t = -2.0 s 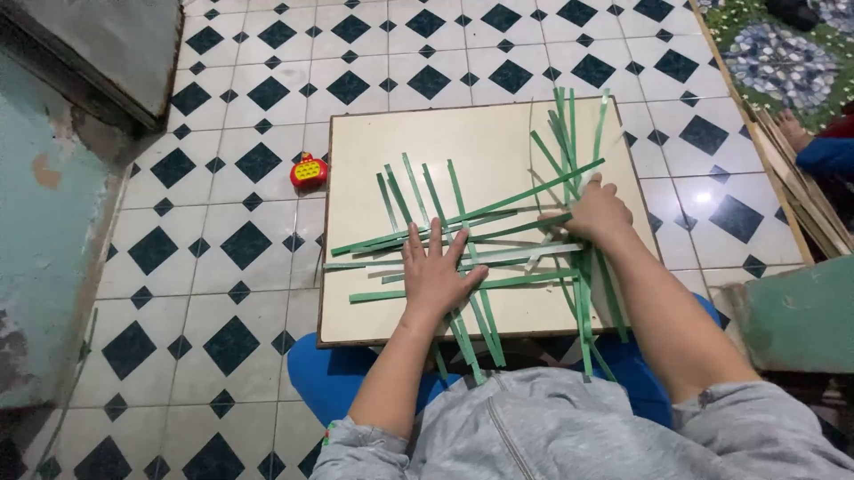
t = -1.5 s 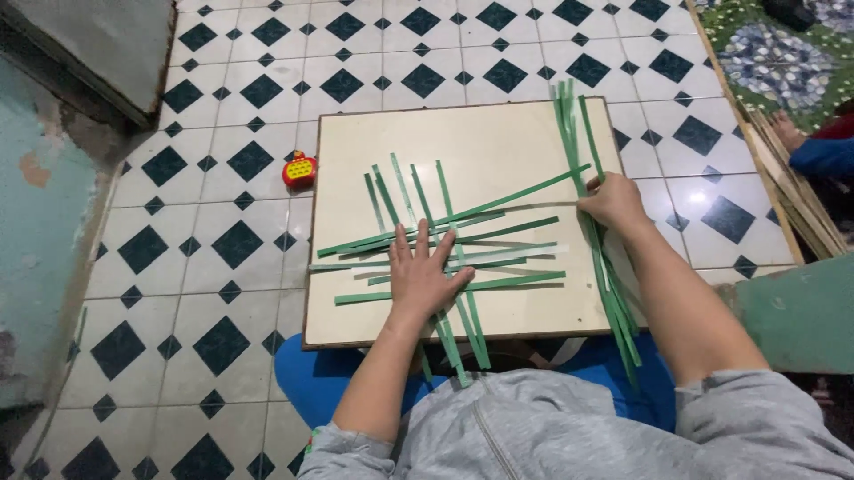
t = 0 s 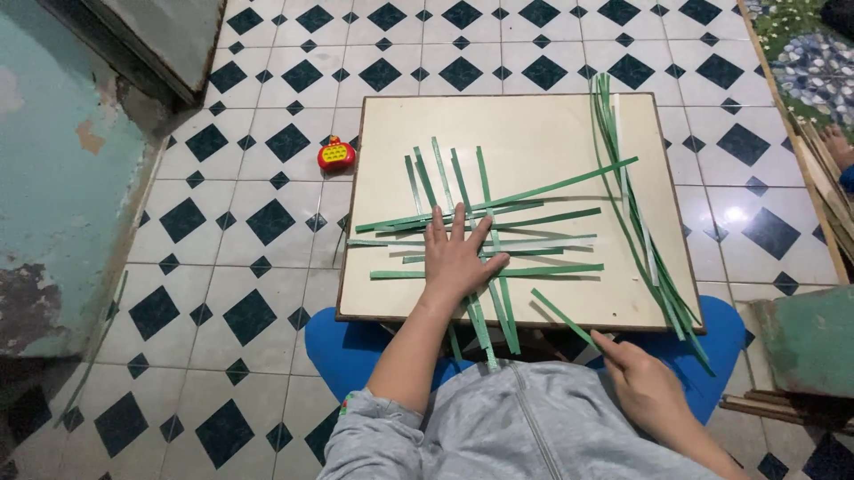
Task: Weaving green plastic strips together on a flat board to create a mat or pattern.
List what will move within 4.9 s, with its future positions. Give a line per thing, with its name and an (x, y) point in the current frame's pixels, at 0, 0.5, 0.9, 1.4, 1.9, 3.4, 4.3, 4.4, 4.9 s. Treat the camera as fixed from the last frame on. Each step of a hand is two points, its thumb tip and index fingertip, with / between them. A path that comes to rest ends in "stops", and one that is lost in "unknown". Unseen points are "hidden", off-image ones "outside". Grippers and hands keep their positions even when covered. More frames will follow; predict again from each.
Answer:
long green plastic strip: (627, 367) (658, 328) (630, 337) (574, 331) (569, 331) (567, 324) (564, 321) (566, 326) (559, 322)
right hand: (610, 360)/(596, 330) (607, 305)/(578, 296) (590, 310)/(568, 293) (567, 327)/(559, 305) (554, 314)/(546, 292) (527, 248)/(522, 241) (554, 324)/(557, 301) (562, 328)/(558, 305) (556, 320)/(547, 305)

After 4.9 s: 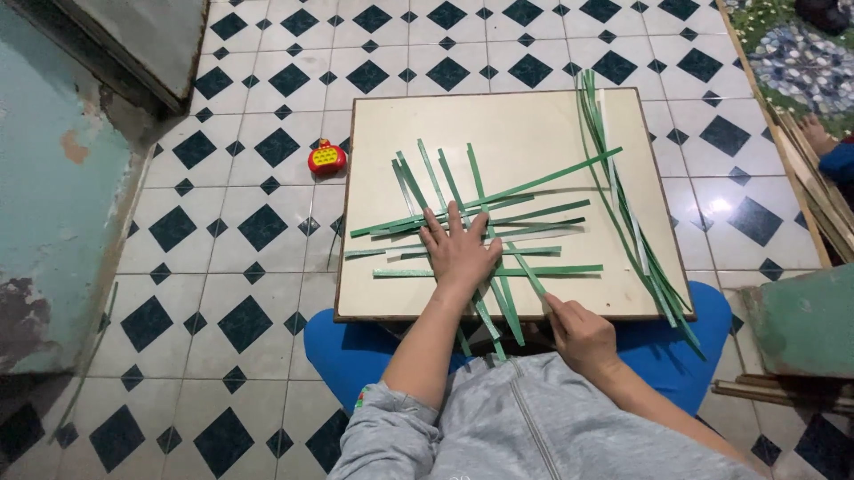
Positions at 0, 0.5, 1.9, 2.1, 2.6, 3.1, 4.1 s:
long green plastic strip: (558, 315) (562, 315) (599, 317) (600, 316) (616, 346) (607, 339) (598, 313)
right hand: (555, 312)/(545, 298) (562, 317)/(553, 308) (593, 304)/(587, 287) (595, 302)/(587, 284) (609, 339)/(601, 319) (599, 323)/(588, 308) (591, 306)/(587, 283)

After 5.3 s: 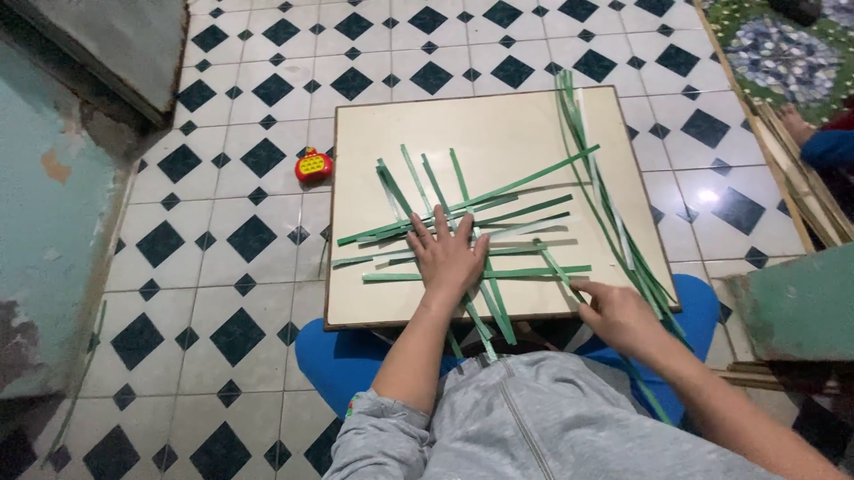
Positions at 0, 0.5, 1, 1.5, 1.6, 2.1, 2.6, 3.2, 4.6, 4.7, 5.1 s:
long green plastic strip: (600, 324) (571, 325) (569, 325) (572, 318) (572, 316) (571, 309) (558, 324) (589, 304) (546, 309) stops
right hand: (582, 308)/(574, 288) (558, 310)/(553, 289) (556, 311)/(550, 291) (566, 297)/(561, 281) (560, 297)/(554, 280) (566, 314)/(559, 287) (549, 317)/(545, 293) (584, 305)/(563, 290) (543, 312)/(532, 289) (541, 312)/(531, 288) (526, 272)/(523, 259)

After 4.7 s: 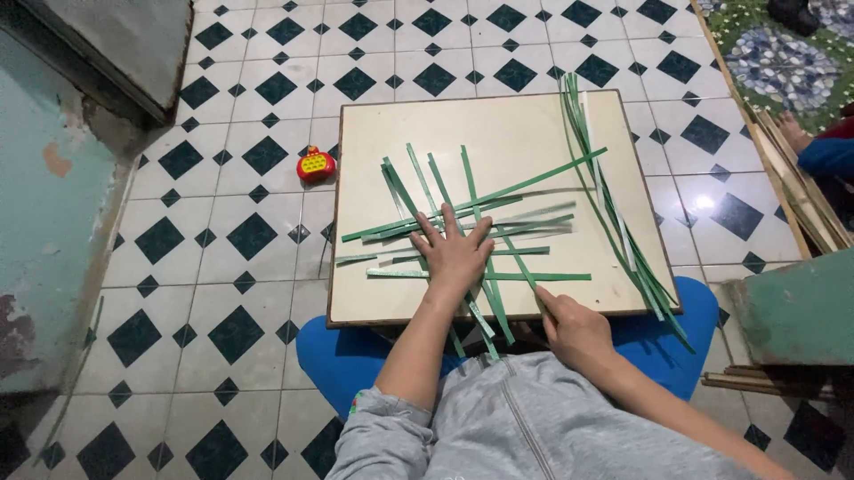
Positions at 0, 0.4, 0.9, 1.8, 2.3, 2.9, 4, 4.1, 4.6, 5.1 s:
long green plastic strip: (548, 308) (552, 306) (549, 300) (549, 299) (543, 288) (543, 288) (539, 285) (540, 284) (546, 283) (549, 287)
right hand: (546, 315)/(536, 290) (532, 275)/(528, 261) (507, 240)/(510, 231) (543, 304)/(539, 285) (536, 289)/(531, 265) (519, 204)/(513, 203) (490, 204)/(500, 196) (492, 211)/(502, 203) (504, 205)/(500, 204) (524, 213)/(522, 210)

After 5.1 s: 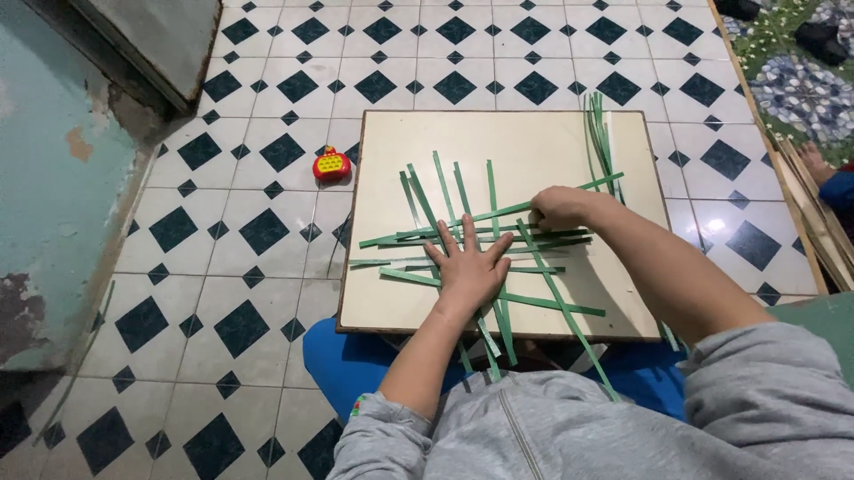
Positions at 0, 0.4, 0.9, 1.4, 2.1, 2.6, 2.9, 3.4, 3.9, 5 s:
long green plastic strip: (563, 307) (563, 307) (565, 308) (578, 309) (579, 305) (561, 304) (562, 304) (562, 304) (561, 303) (581, 287)
right hand: (542, 230)/(540, 226) (544, 222)/(531, 212) (521, 218)/(530, 218) (526, 228)/(532, 220) (580, 298)/(589, 275) (574, 340)/(571, 313) (565, 291)/(573, 286) (522, 207)/(515, 209) (517, 203)/(512, 202) (525, 225)/(527, 211)

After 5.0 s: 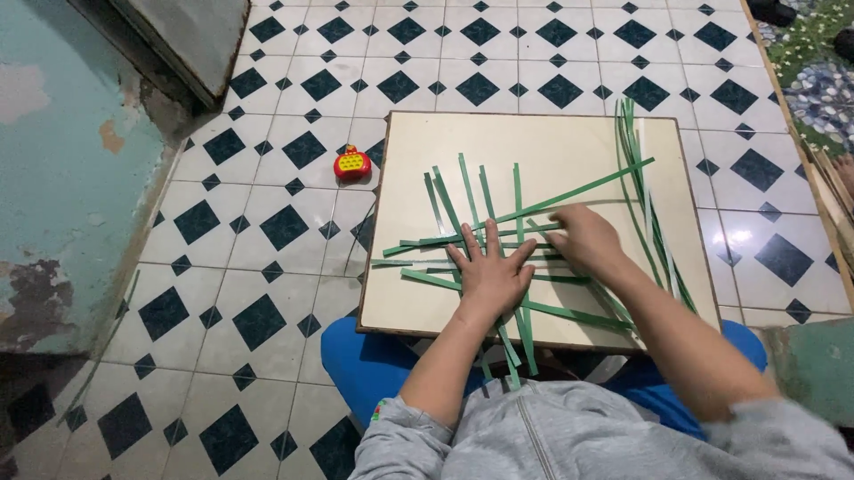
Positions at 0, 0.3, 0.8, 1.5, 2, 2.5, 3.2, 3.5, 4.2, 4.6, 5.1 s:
long green plastic strip: (607, 297) (613, 296) (595, 298) (587, 303) (589, 301) (579, 297) (585, 300) (583, 287) stops
right hand: (550, 232)/(552, 218) (566, 276)/(572, 252) (578, 293)/(590, 277) (578, 301)/(588, 308) (529, 223)/(539, 220) (530, 228)/(537, 229) (535, 215)/(538, 215) (533, 198)/(539, 198) (547, 192)/(547, 167) (603, 351)/(610, 319) (629, 372)/(626, 344)

